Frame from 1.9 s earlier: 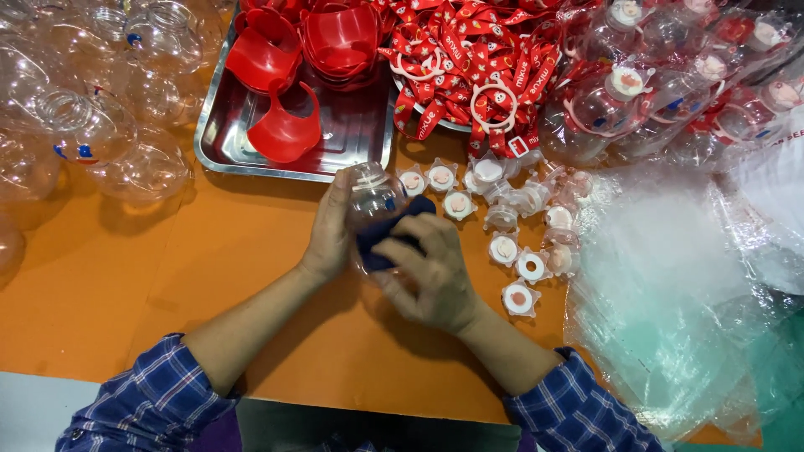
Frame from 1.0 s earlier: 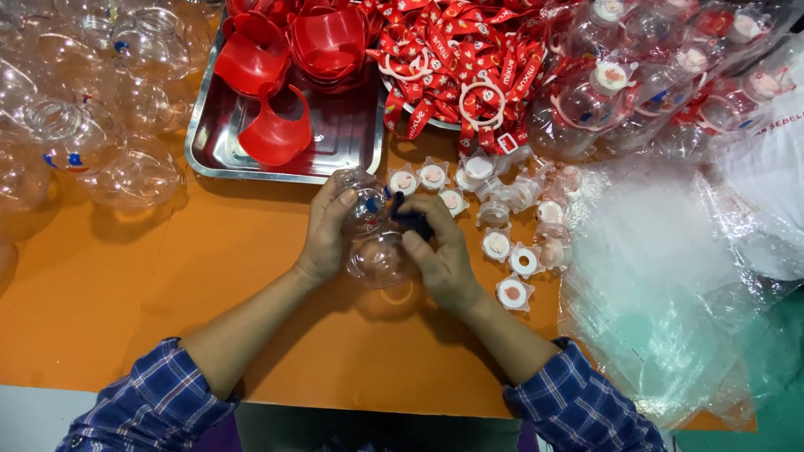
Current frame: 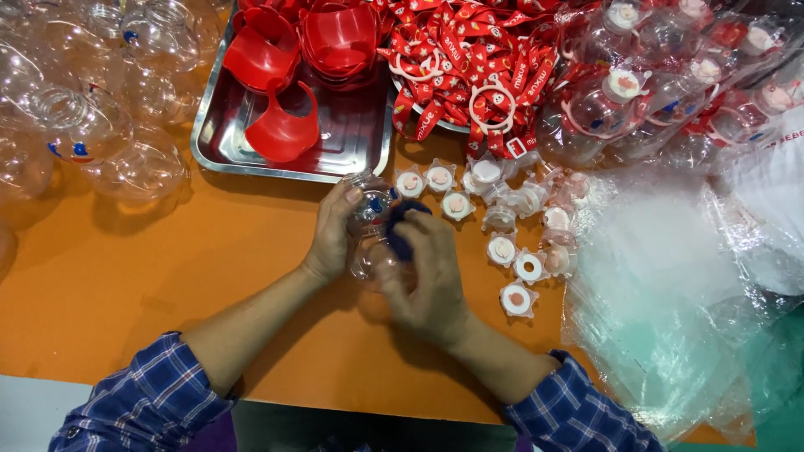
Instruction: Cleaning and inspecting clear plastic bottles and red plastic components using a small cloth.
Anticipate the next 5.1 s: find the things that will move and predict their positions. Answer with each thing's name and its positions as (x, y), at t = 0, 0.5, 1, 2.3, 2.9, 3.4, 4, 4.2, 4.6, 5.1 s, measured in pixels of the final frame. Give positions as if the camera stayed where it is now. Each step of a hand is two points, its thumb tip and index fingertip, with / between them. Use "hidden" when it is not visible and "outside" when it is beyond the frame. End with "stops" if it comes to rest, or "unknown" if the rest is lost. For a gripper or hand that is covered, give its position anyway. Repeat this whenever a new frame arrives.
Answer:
clear snowman-shaped plastic bottle: (376, 230) (375, 228) (373, 220) (368, 217) (379, 211) (372, 220) (380, 226) (372, 228) (371, 213) (381, 210)
small dark blue cloth: (406, 226) (397, 222) (377, 247) (407, 243) (419, 241) (417, 221) (414, 235) (397, 247) (387, 264) (412, 253)
left hand: (359, 191)/(382, 181) (351, 184)/(377, 180) (346, 184)/(371, 180) (358, 215)/(352, 158) (371, 222)/(347, 151) (358, 212)/(362, 162) (352, 202)/(375, 181) (334, 203)/(370, 175) (382, 228)/(360, 161) (372, 226)/(358, 159)
right hand: (384, 261)/(396, 228) (368, 273)/(388, 214) (355, 300)/(339, 267) (367, 277)/(391, 225) (389, 241)/(404, 226) (373, 267)/(423, 200) (378, 293)/(399, 202) (405, 264)/(383, 219) (413, 210)/(370, 224) (421, 207)/(405, 221)

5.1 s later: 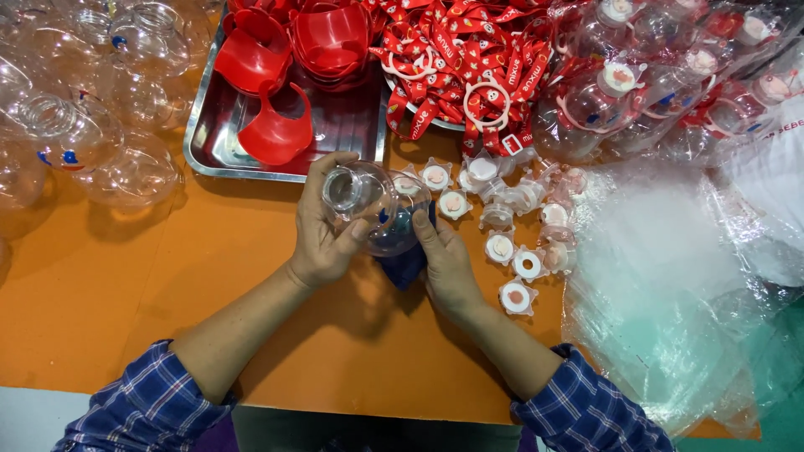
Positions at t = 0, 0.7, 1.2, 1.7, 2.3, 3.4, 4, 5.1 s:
clear snowman-shaped plastic bottle: (374, 208) (360, 207) (364, 202) (361, 207) (358, 191) (358, 192) (357, 190) (360, 217)
small dark blue cloth: (407, 251) (396, 222) (390, 236) (402, 227) (386, 216) (375, 224) (375, 224) (390, 228)
left hand: (365, 225)/(350, 158) (349, 186)/(349, 163) (358, 187)/(357, 167) (342, 185)/(350, 167) (334, 172)/(344, 175) (324, 176)/(345, 183) (340, 167)/(352, 178) (366, 196)/(359, 170)
right hand: (415, 204)/(400, 219) (384, 255)/(396, 210) (404, 245)/(403, 210) (408, 222)/(415, 220) (371, 259)/(351, 245) (344, 277)/(338, 253) (351, 269)/(340, 253) (352, 291)/(383, 224)

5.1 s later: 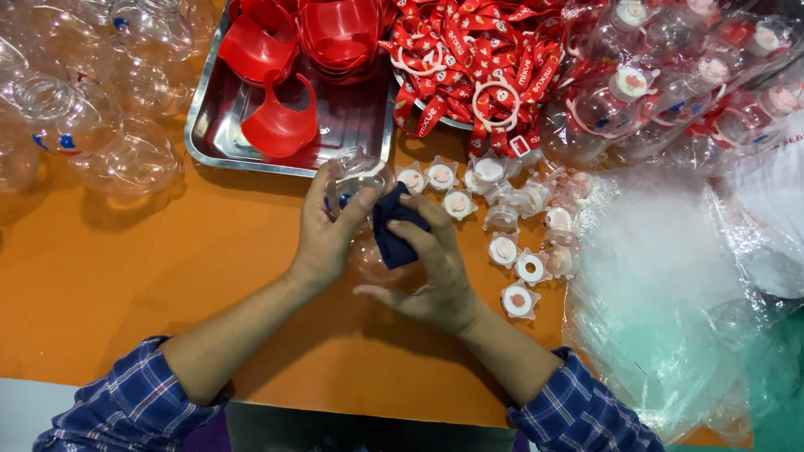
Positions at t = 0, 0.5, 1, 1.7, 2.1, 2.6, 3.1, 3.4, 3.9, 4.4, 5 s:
clear snowman-shaped plastic bottle: (367, 213) (368, 206) (358, 186) (359, 184) (360, 188) (377, 212) (374, 212) (401, 246) (414, 225) (403, 262) (427, 245)
small dark blue cloth: (397, 226) (392, 230) (400, 255) (427, 240) (388, 234) (415, 212) (391, 229) (426, 204) (442, 201) (406, 230) (438, 199)
left hand: (374, 192)/(367, 165) (358, 206)/(350, 148) (367, 191)/(326, 129) (361, 176)/(329, 132) (381, 193)/(354, 151) (387, 218)/(374, 157) (389, 211)/(381, 168) (410, 252)/(401, 196) (425, 271)/(410, 165) (434, 280)/(394, 163) (443, 297)/(395, 159)
right hand: (356, 288)/(391, 221) (382, 273)/(382, 216) (385, 246)/(390, 228) (387, 235)/(406, 228) (374, 281)/(388, 216) (399, 258)/(413, 192) (361, 303)/(399, 210) (391, 279)/(406, 186) (408, 226)/(419, 207) (397, 299)/(377, 225) (469, 207)/(425, 195)

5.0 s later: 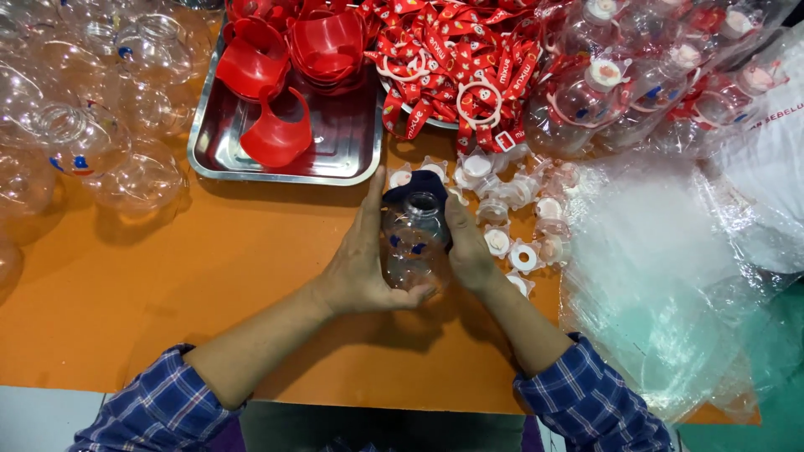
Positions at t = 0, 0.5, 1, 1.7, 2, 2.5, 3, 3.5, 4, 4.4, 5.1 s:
clear snowman-shaped plastic bottle: (413, 241) (407, 232) (395, 223) (392, 229) (387, 243) (377, 220) (394, 232) (401, 216) (397, 206) (395, 189) (414, 193)
small dark blue cloth: (421, 197) (427, 198) (424, 204) (422, 216) (426, 217) (427, 232) (430, 214) (441, 211) (409, 223) (376, 234) (379, 230)
left hand: (431, 290)/(377, 162) (434, 273)/(373, 164) (425, 267)/(367, 158) (415, 271)/(366, 172) (409, 283)/(364, 200) (410, 246)/(341, 174) (412, 292)/(380, 174) (424, 284)/(390, 181) (415, 267)/(384, 199) (389, 243)/(375, 187) (399, 249)/(379, 192)
right hand: (451, 203)/(409, 194) (440, 221)/(401, 202) (427, 224)/(406, 208) (406, 237)/(399, 214) (459, 204)/(405, 196) (438, 213)/(394, 209) (381, 262)/(393, 231) (417, 224)/(423, 226) (400, 242)/(405, 224) (372, 265)/(373, 252) (366, 261)/(371, 225)

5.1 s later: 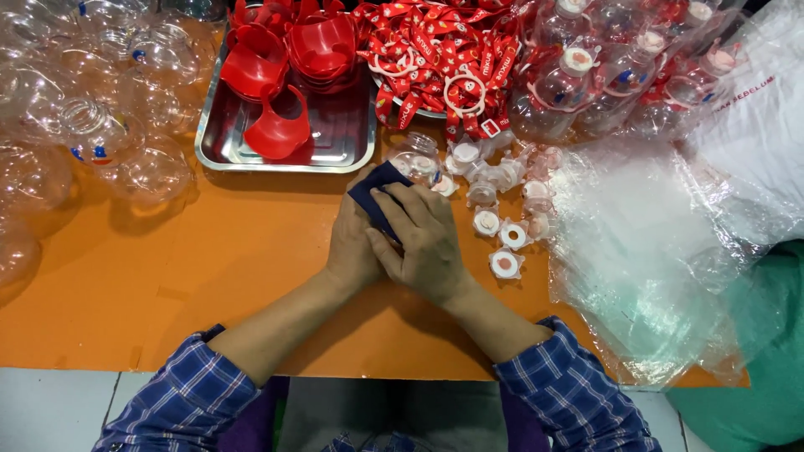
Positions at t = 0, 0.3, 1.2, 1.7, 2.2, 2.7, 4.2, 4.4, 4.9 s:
clear snowman-shaped plastic bottle: (410, 169) (393, 175) (399, 181) (407, 184) (398, 200) (383, 185) (388, 191) (385, 190) (381, 195)
small dark blue cloth: (379, 197) (393, 187) (437, 180) (444, 185) (416, 182) (419, 176) (430, 183) stops
left hand: (399, 223)/(378, 169) (401, 229)/(368, 158) (406, 233)/(380, 174) (372, 214)/(379, 168) (366, 188)/(391, 169) (355, 189)/(374, 175) (405, 223)/(364, 177) (404, 226)/(361, 179) (335, 206)/(327, 181)
right hand: (368, 226)/(371, 193) (399, 208)/(391, 186) (444, 197)/(430, 187) (439, 194)/(434, 173) (423, 197)/(409, 178) (430, 198)/(413, 188) (436, 192)/(423, 194) (426, 199)/(421, 195) (430, 206)/(427, 200)

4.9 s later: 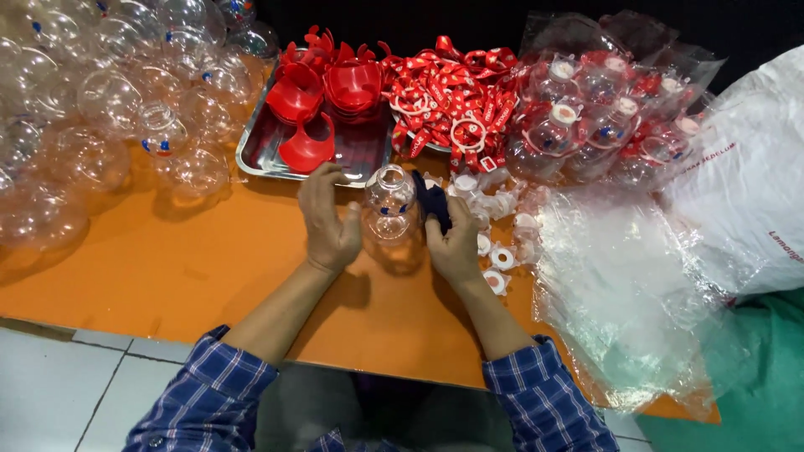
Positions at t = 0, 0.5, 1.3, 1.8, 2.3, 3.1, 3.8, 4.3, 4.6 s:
small dark blue cloth: (432, 203) (435, 202) (444, 192) (319, 245) (357, 243) (411, 246) (417, 266) (423, 271) (369, 265)
red plastic cape-shaped piece: (306, 148) (306, 148) (288, 145) (326, 205) (344, 248) (384, 257) (379, 254) (361, 265) (353, 274)
left hand: (354, 204)/(349, 184) (340, 177)/(329, 169) (276, 161)/(270, 150) (297, 236)/(306, 224) (336, 268)/(354, 257) (365, 270)/(374, 269) (391, 283)/(365, 231) (336, 256)/(364, 238) (331, 253)/(378, 245)
right hand: (432, 218)/(429, 213) (432, 215)/(431, 198) (454, 200)/(447, 196) (324, 272)/(316, 228) (349, 266)/(335, 237) (399, 268)/(399, 234) (410, 259)/(412, 253) (430, 266)/(428, 256) (371, 276)/(366, 251)

